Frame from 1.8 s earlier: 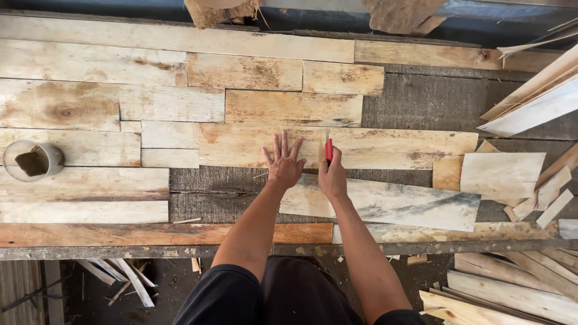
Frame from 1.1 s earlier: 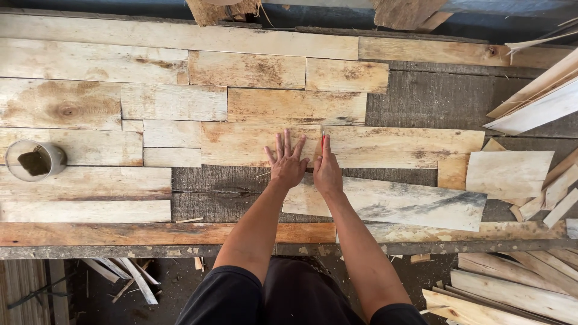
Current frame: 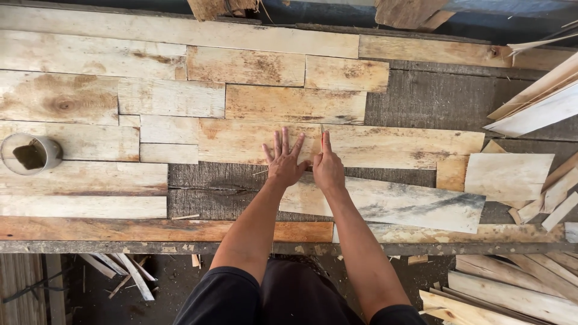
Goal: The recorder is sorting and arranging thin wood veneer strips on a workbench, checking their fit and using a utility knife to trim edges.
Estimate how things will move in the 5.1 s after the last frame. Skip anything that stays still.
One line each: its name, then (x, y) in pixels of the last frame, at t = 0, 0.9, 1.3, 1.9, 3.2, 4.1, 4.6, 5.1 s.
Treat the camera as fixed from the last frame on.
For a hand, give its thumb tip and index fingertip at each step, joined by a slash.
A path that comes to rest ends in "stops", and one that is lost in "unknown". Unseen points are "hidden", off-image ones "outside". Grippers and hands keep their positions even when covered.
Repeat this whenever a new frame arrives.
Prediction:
red utility knife: (322, 144) (320, 140) (321, 148) (319, 169) (322, 141) (322, 143) (320, 149) (319, 170)
right hand: (319, 154)/(330, 129) (316, 151)/(327, 129) (315, 161)/(327, 139) (316, 189)/(327, 167) (320, 150)/(328, 129) (319, 151)/(328, 129) (317, 161)/(326, 140) (314, 190)/(325, 167)

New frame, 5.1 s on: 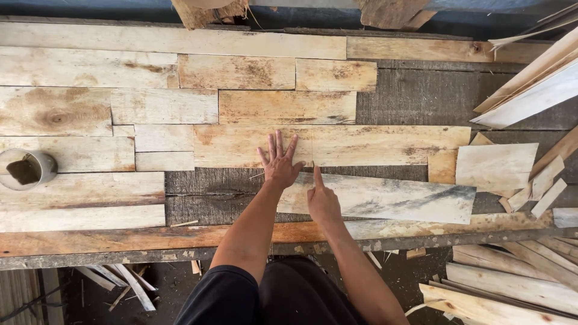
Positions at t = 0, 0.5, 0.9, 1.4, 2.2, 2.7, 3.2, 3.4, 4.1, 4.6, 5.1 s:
red utility knife: (314, 170) (320, 169) (316, 146) (314, 161) (341, 168) (350, 166) (353, 176) (342, 182) (317, 170) (312, 170) (316, 142)
long tan veneer strip with dark specks: (391, 145) (391, 145) (391, 145) (391, 145) (391, 145) (391, 145) (386, 146) (352, 150) (295, 209) (289, 215) (288, 216)
white veneer strip with grey stains: (377, 198) (377, 198) (377, 198) (377, 198) (377, 198) (377, 198) (377, 198) (377, 198) (377, 198) (385, 200) (385, 178)
left hand: (306, 163)/(295, 135) (306, 164)/(296, 136) (306, 165)/(295, 136) (306, 165)/(296, 137) (308, 166)/(298, 137) (318, 160)/(312, 147) (307, 148)/(304, 149) (271, 156)/(269, 151) (203, 200)/(205, 196) (206, 203)/(207, 199) (203, 206)/(206, 201)
right hand: (311, 189)/(321, 166) (318, 183)/(327, 161) (315, 155)/(321, 133) (311, 177)/(322, 155) (333, 178)/(338, 178) (341, 175)/(346, 179) (346, 181)/(351, 178) (332, 188)/(336, 183) (316, 181)/(323, 179) (316, 182)/(319, 170) (317, 152)/(320, 144)

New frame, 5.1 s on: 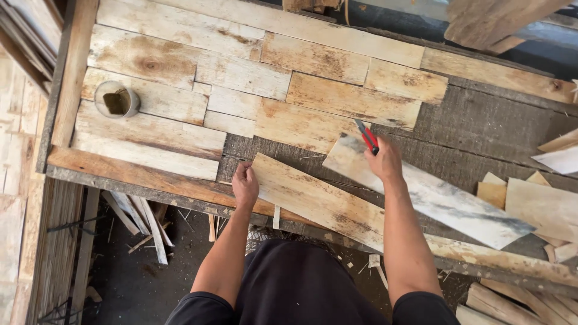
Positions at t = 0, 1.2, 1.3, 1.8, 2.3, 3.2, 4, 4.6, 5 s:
red utility knife: (368, 138) (302, 156) (304, 156) (279, 158) (246, 141) (250, 133) (237, 127) (260, 117) (263, 112)
long tan veneer strip with dark specks: (321, 200) (307, 184) stops
white veneer strip with grey stains: (426, 191) (415, 176) stops
left hand: (248, 168)/(250, 165) (212, 164)/(213, 157) (204, 163)/(206, 155) (217, 145)/(219, 130) (215, 141)/(223, 125) (212, 145)/(219, 125) (212, 146)/(221, 124) (229, 138)/(233, 119) (232, 136)/(232, 119)
right hand: (366, 148)/(371, 141) (298, 165)/(306, 157) (300, 165)/(307, 158) (272, 167)/(283, 163) (244, 150)/(252, 143) (244, 138)/(252, 131) (238, 137)/(244, 125) (251, 122)/(262, 119) (250, 123)/(261, 120)

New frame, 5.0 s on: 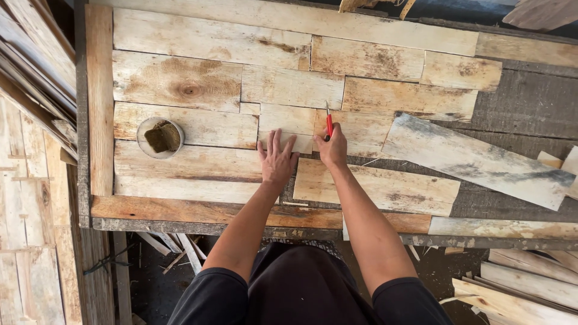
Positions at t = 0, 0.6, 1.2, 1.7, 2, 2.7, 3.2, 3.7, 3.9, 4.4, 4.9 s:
red utility knife: (329, 123) (328, 123) (330, 124) (331, 144) (312, 170) (290, 169) (286, 163) stops
left hand: (298, 154)/(294, 135) (297, 152)/(296, 132) (298, 152)/(296, 133) (282, 146)/(294, 134) (287, 151)/(295, 140) (279, 155)/(284, 145) stops
right hand: (314, 136)/(328, 132) (313, 134)/(329, 130) (318, 137)/(329, 130) (330, 152)/(331, 146) (311, 179)/(312, 166) (285, 182)/(298, 161) (280, 178)/(295, 157) stops

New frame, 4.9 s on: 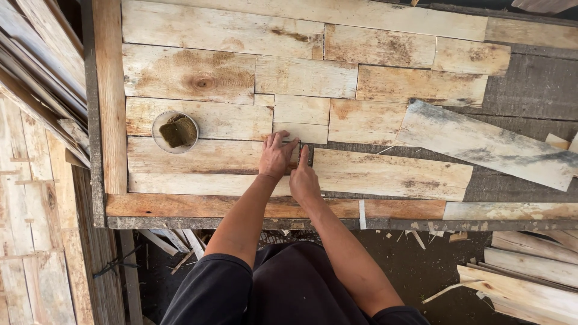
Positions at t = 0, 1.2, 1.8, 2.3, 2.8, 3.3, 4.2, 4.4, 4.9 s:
red utility knife: (300, 155) (301, 154) (301, 154) (300, 154) (299, 152) (299, 152) (335, 142) (338, 136) (326, 137)
right hand: (294, 171)/(310, 146) (297, 169)/(312, 144) (297, 169)/(312, 145) (295, 168)/(310, 144) (294, 168)/(308, 143) (294, 169)/(308, 145) (337, 148)/(336, 136) (343, 142)/(338, 129) (337, 143)/(325, 131)

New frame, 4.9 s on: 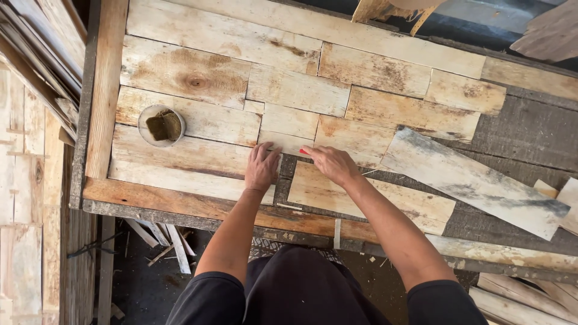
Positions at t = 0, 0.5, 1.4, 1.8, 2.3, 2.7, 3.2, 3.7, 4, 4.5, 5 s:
red utility knife: (304, 152) (298, 152) (298, 153) (296, 153) (296, 153) (296, 152) (302, 153) (306, 154) (310, 155) (314, 156) (319, 157)
right hand: (315, 160)/(303, 146) (308, 160)/(298, 148) (308, 161)/(298, 148) (310, 163)/(297, 148) (314, 161)/(298, 148) (315, 159)/(298, 146) (321, 159)/(305, 148) (323, 163)/(309, 149) (328, 166)/(314, 152) (327, 167)/(315, 152) (332, 168)/(319, 152)

